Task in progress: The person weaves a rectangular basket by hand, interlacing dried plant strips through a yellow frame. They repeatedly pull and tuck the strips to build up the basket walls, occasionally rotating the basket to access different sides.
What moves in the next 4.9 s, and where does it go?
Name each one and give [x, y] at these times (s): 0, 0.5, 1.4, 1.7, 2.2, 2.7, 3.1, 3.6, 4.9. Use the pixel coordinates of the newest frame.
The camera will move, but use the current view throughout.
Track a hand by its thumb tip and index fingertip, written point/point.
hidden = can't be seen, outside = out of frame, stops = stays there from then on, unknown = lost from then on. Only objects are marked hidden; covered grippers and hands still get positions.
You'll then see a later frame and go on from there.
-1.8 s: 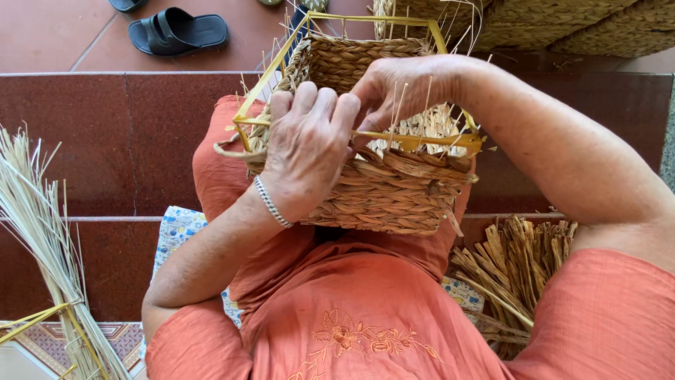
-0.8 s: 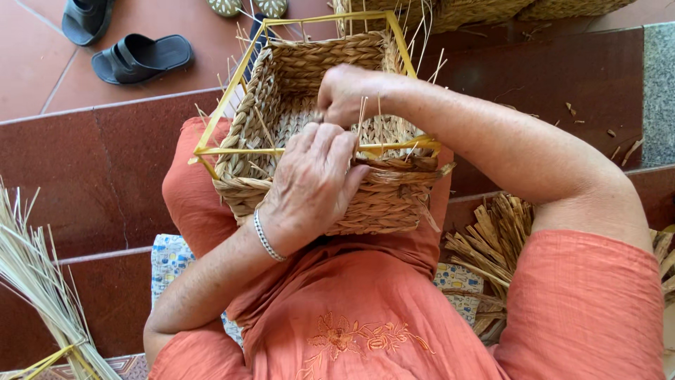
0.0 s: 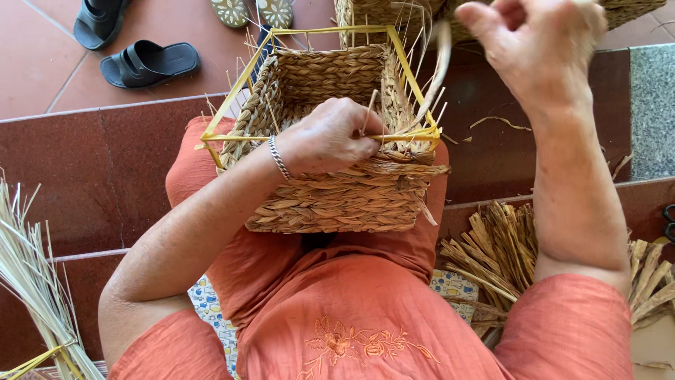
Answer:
woven rectangular basket with yellow frame: [327, 132] [323, 136] [324, 148] [322, 148] [316, 145] [322, 139] [321, 146] [318, 143] [319, 154]
long dried plant strip: [436, 79] [427, 84] [387, 129] [386, 126] [381, 142] [376, 126] [359, 151] [349, 169] [469, 184]
left hand: [370, 144]/[385, 140] [371, 140]/[396, 105] [381, 134]/[404, 109] [385, 135]/[410, 96] [369, 138]/[378, 112] [366, 136]/[379, 120] [379, 142]/[378, 130] [370, 133]/[388, 119] [364, 148]/[371, 114]
right hand: [466, 11]/[484, 20] [406, 147]/[396, 129] [408, 149]/[403, 141] [400, 141]/[389, 138] [400, 138]/[395, 121] [382, 111]/[372, 95] [357, 138]/[339, 140] [377, 203]/[351, 194] [498, 195]/[519, 198]

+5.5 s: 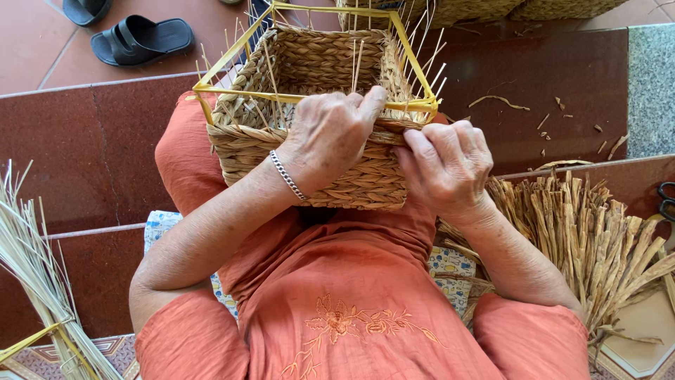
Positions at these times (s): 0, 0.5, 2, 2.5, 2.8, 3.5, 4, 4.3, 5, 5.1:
woven rectangular basket with yellow frame: [320, 111] [322, 110] [324, 106] [327, 102] [330, 101] [349, 97] [372, 102] [377, 101] [362, 92] [357, 90]
long dried plant strip: [399, 127] [406, 136] [429, 132] [411, 137] [436, 133] [419, 138] [455, 134] [459, 132] [463, 127] [429, 149]
dried plant strip with bent tip: hidden hidden hidden hidden hidden hidden hidden hidden [480, 41] [444, 111]
left hand: [365, 110]/[373, 93] [359, 147]/[392, 100] [385, 104]/[379, 69] [396, 111]/[393, 77] [396, 144]/[426, 112] [394, 129]/[401, 127] [388, 114]/[389, 107] [390, 119]/[394, 115] [389, 126]/[398, 118] [387, 135]/[398, 128]
right hand: [403, 144]/[411, 134] [416, 148]/[425, 136] [419, 140]/[445, 135] [415, 146]/[424, 141] [444, 145]/[457, 133] [423, 121]/[432, 126] [541, 155]/[545, 158] [575, 184]/[577, 185] [497, 59]/[502, 58] [443, 114]/[452, 108]

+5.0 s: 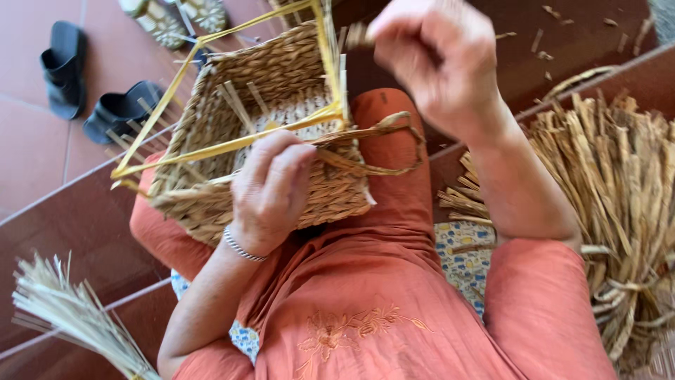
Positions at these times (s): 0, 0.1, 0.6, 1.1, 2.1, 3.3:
woven rectangular basket with yellow frame: [258, 135] [254, 134] [238, 146] stops
long dried plant strip: [380, 129] [352, 164] [336, 162] [352, 166] [307, 77] [382, 66]
dried plant strip with bent tip: [356, 37] [343, 128] [430, 121] [392, 129] [416, 123] [362, 137]
left hand: [305, 153]/[305, 147] [306, 163]/[309, 156] [317, 174]/[312, 169] [308, 130]/[307, 86] [335, 125]/[333, 116] [301, 112]/[327, 83]
right hand: [385, 47]/[387, 46] [344, 130]/[348, 122] [330, 143]/[336, 136] [364, 187]/[367, 154] [350, 153]/[342, 148] [402, 59]/[393, 62]

